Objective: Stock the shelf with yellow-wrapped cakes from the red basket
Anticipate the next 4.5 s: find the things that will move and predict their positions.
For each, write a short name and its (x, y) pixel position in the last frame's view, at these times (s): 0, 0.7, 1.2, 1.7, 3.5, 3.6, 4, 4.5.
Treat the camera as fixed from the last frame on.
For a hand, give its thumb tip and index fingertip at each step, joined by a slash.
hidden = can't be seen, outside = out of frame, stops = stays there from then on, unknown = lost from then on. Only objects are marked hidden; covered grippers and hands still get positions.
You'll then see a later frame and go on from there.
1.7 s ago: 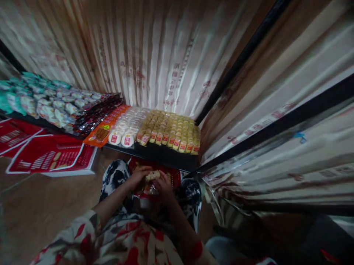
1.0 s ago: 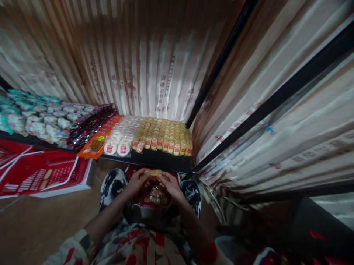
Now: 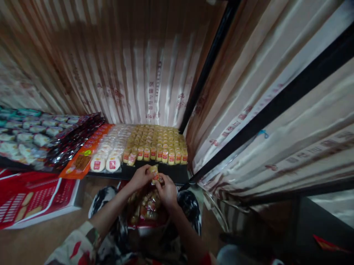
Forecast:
yellow-wrapped cake with red label: (155, 174) (155, 157) stops
yellow-wrapped cake with red label: hidden hidden hidden hidden hidden (141, 200) (147, 197) (155, 195)
left hand: (155, 173)/(153, 172) (152, 159)/(153, 156) (151, 162)/(152, 155) (153, 166)/(155, 160) unknown
right hand: (157, 181)/(157, 176) (156, 163)/(157, 162) (156, 162)/(157, 162) (157, 163)/(155, 160) unknown

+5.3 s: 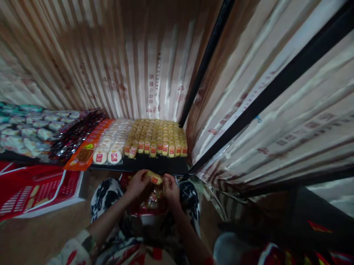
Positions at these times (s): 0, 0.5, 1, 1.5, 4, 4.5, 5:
yellow-wrapped cake with red label: (155, 178) (161, 164) (165, 152) stops
left hand: (149, 177)/(150, 173) (160, 163)/(162, 158) (164, 154)/(165, 149) (165, 151)/(166, 145) (135, 184)/(132, 180) unknown
right hand: (165, 177)/(163, 176) (162, 169)/(163, 163) (167, 159)/(167, 156) (168, 159)/(166, 157) (139, 196)/(136, 196) unknown

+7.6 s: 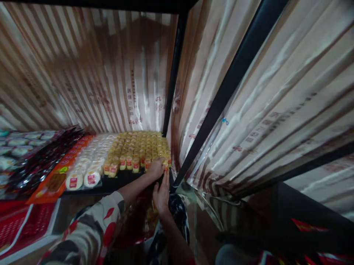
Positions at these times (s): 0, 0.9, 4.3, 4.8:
yellow-wrapped cake with red label: hidden hidden (134, 208) (134, 199)
right hand: (159, 184)/(165, 171) (161, 176)/(168, 166) (135, 200)/(136, 205) (141, 196)/(142, 195)

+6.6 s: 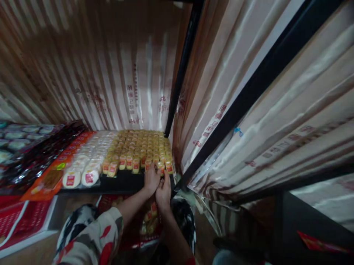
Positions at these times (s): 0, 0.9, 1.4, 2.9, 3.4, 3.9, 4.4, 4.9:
yellow-wrapped cake with red label: hidden hidden hidden hidden hidden hidden (139, 207) (141, 199)
left hand: (160, 169)/(158, 166) (162, 168)/(161, 161) (163, 167)/(164, 161) unknown

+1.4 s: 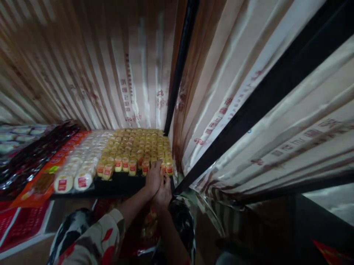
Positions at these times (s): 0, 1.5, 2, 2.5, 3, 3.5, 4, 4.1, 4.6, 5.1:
yellow-wrapped cake with red label: hidden hidden hidden hidden (139, 208) (140, 201) (151, 177) (153, 173) (155, 171) (156, 171)

